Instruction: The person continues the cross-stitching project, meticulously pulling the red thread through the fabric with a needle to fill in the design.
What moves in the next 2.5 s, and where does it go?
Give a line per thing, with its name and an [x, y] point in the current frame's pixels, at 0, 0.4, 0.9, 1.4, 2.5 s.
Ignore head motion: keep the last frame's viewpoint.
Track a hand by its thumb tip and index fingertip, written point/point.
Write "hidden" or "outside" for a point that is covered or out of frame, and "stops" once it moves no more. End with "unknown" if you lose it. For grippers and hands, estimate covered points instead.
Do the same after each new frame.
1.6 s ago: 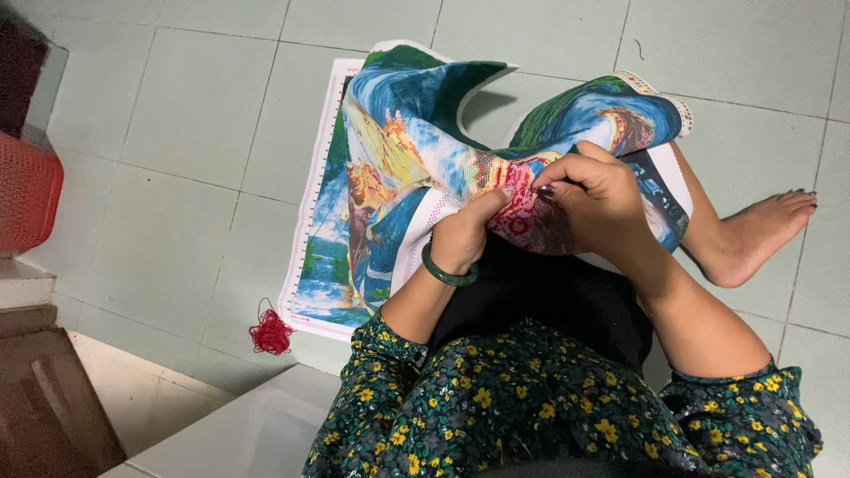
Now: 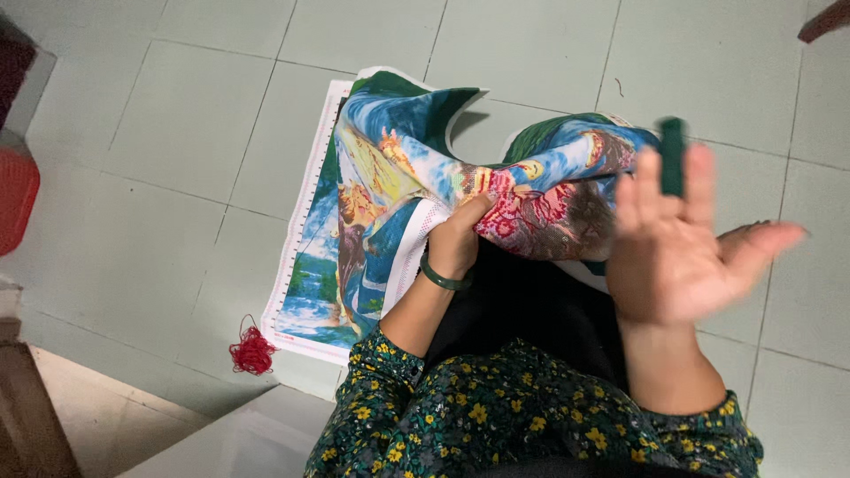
needle with red thread: hidden hidden [531, 191] [535, 203] [662, 205]
left hand: [489, 201]/[487, 188] [493, 206]/[495, 189] [502, 182]/[515, 180] [517, 176]/[490, 182] [474, 219]/[490, 200]
right hand: [805, 238]/[701, 163] [690, 192]/[611, 145] [535, 236]/[542, 188] [541, 213]/[542, 193] [746, 239]/[750, 252]

